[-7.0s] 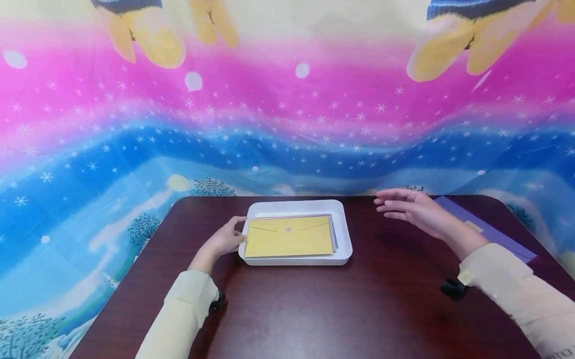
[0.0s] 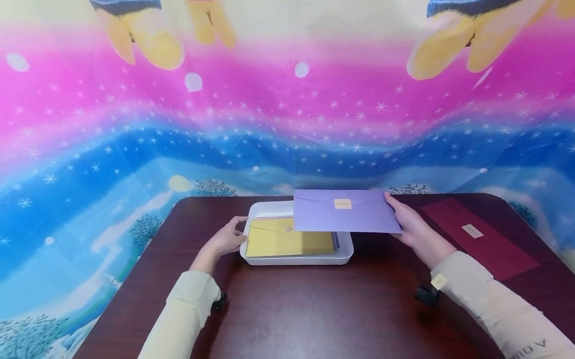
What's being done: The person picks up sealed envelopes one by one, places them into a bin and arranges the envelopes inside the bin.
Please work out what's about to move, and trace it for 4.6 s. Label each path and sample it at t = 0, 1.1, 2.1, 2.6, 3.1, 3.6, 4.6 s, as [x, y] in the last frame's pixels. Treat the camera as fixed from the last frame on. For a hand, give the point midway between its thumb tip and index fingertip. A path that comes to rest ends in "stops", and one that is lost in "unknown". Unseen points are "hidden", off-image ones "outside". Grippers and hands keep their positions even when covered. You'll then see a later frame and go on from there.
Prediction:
purple envelope: [345, 210] [307, 219] [294, 230] stops
right hand: [385, 195] [346, 203] [332, 214] [342, 211] [341, 210] [349, 202] [402, 203]

